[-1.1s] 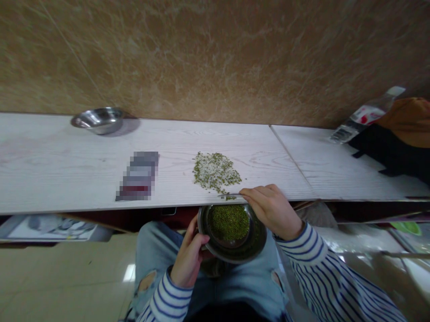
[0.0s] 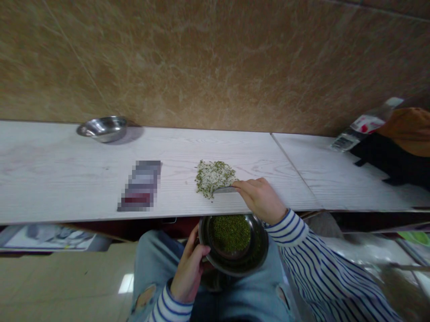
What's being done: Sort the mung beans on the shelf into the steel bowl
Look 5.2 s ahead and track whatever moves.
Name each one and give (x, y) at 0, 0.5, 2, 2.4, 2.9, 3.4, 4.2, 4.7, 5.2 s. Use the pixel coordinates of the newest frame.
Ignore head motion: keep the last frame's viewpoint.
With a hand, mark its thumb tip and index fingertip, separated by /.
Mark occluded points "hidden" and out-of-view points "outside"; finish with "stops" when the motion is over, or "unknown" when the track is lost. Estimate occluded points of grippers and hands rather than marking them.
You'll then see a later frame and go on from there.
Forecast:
steel bowl of mung beans: (233, 243) (234, 244) (231, 245) (229, 245) (228, 245) (224, 243) (216, 241) (226, 246) (231, 249)
small flat scraper: (225, 190) (229, 186) (237, 207) (239, 208) (234, 207) (224, 203) (214, 213) (243, 204) (225, 197)
left hand: (209, 245)/(202, 223) (209, 247)/(202, 224) (205, 250)/(200, 225) (203, 248)/(198, 224) (203, 248)/(197, 224) (199, 246)/(194, 222) (191, 247)/(187, 221) (201, 254)/(194, 225) (206, 255)/(200, 227)
right hand: (239, 190)/(232, 186) (242, 189)/(235, 184) (251, 214)/(245, 207) (254, 217)/(247, 209) (251, 214)/(244, 207) (239, 210)/(234, 203) (228, 214)/(220, 210) (259, 208)/(252, 202) (238, 196)/(231, 192)

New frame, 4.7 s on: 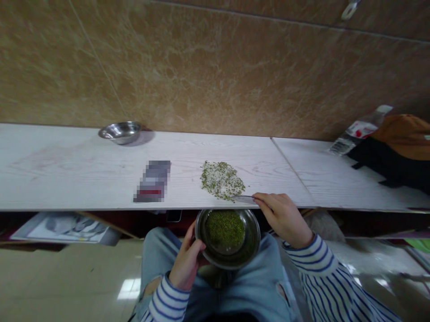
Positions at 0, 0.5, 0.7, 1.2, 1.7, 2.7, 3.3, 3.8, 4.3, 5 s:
steel bowl of mung beans: (228, 238) (233, 241) (233, 240) (235, 239) stops
small flat scraper: (244, 199) (227, 193) (225, 186) (234, 188) (241, 194) (256, 193) (254, 196) (252, 197) (248, 197) (244, 199)
left hand: (206, 243)/(199, 219) (210, 245)/(205, 222) (211, 242)/(205, 220) (212, 242)/(206, 221) stops
right hand: (258, 202)/(252, 198) (239, 192)/(233, 189) (238, 185)/(232, 182) (246, 192)/(240, 188) (255, 196)/(249, 193) (269, 198)/(265, 193) (268, 200)/(263, 195) (266, 202)/(261, 197) (262, 201)/(256, 196) (258, 201)/(252, 197)

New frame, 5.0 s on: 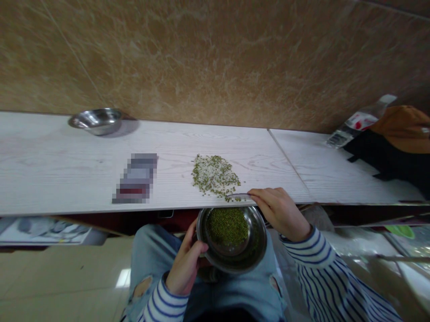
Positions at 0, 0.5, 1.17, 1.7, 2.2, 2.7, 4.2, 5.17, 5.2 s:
steel bowl of mung beans: (232, 238) (234, 238) (232, 238) (223, 241) (218, 240) stops
small flat scraper: (239, 197) (234, 199) (244, 199) (237, 197) (203, 193) (211, 177) (208, 202) (214, 187) (213, 187)
left hand: (207, 243)/(200, 218) (210, 242)/(204, 217) (209, 246)/(203, 219) (199, 250)/(193, 226) (195, 247)/(189, 223) (196, 248)/(190, 224) (192, 247)/(187, 223) stops
right hand: (254, 199)/(247, 194) (250, 200)/(243, 196) (260, 204)/(255, 198) (252, 204)/(247, 196) (216, 198)/(211, 192) (224, 181)/(220, 175) (225, 203)/(217, 200) (229, 192)/(223, 186) (229, 192)/(223, 186)

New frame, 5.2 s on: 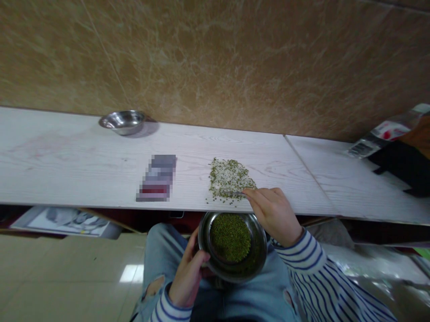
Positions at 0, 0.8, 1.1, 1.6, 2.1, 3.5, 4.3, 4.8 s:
steel bowl of mung beans: (232, 246) (233, 246) (234, 246) (234, 245) (232, 245) (221, 241) (224, 239) (230, 242)
small flat scraper: (232, 192) (235, 199) (240, 202) (237, 203) (233, 202) (219, 197) (219, 210) (235, 207)
left hand: (208, 252)/(201, 227) (209, 250)/(202, 225) (209, 251)/(203, 225) (210, 250)/(203, 224) (207, 251)/(201, 225) (196, 248)/(189, 223) (199, 246)/(193, 218) (205, 248)/(199, 221)
right hand: (249, 199)/(241, 192) (252, 204)/(245, 198) (256, 208)/(249, 200) (254, 209)/(247, 203) (249, 207)/(242, 200) (234, 201)/(229, 196) (236, 208)/(229, 205) (252, 208)/(245, 203)

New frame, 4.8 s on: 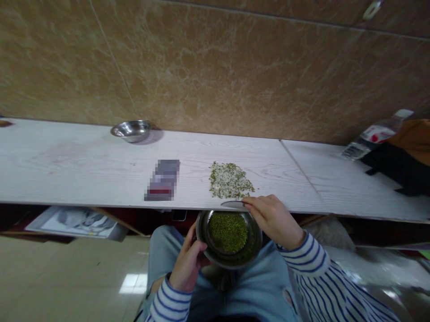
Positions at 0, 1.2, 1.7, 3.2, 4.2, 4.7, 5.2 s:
small flat scraper: (232, 205) (234, 178) (232, 185) (240, 199) (244, 201) (240, 201) (235, 199)
right hand: (248, 205)/(242, 201) (245, 182)/(242, 177) (246, 191)/(241, 185) (255, 205)/(248, 199) (257, 207)/(251, 201) (254, 207)/(248, 201) (248, 203)/(242, 197)

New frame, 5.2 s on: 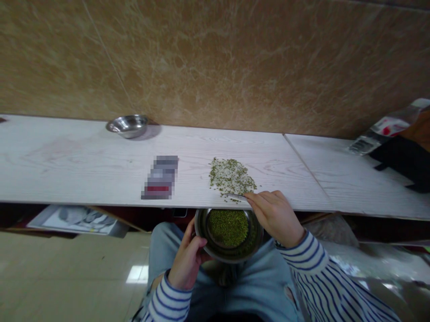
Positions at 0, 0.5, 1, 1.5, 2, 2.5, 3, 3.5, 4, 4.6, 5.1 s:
steel bowl of mung beans: (229, 235) (228, 234) (223, 235) (228, 239) (234, 239) (230, 251) (225, 242) (209, 236) (216, 235) (214, 236) (218, 233)
small flat scraper: (236, 197) (235, 198) (229, 195) (229, 201) (231, 211) (248, 209) (261, 196) (228, 161) (212, 159) (215, 173) (226, 176)
left hand: (206, 239)/(199, 216) (205, 237)/(199, 215) (200, 239)/(193, 215) (202, 242)/(199, 218) (209, 244)/(204, 219) (204, 259)/(198, 232) (201, 244)/(197, 223) (184, 233)/(182, 217) (191, 235)/(188, 218) (189, 237)/(183, 218) (195, 233)/(189, 215)
right hand: (250, 202)/(243, 195) (249, 204)/(243, 198) (243, 200)/(237, 194) (246, 203)/(238, 199) (249, 215)/(240, 211) (266, 216)/(258, 209) (273, 206)/(270, 197) (237, 163)/(237, 162) (221, 154)/(221, 156) (230, 166)/(222, 169) (241, 172)/(232, 173)

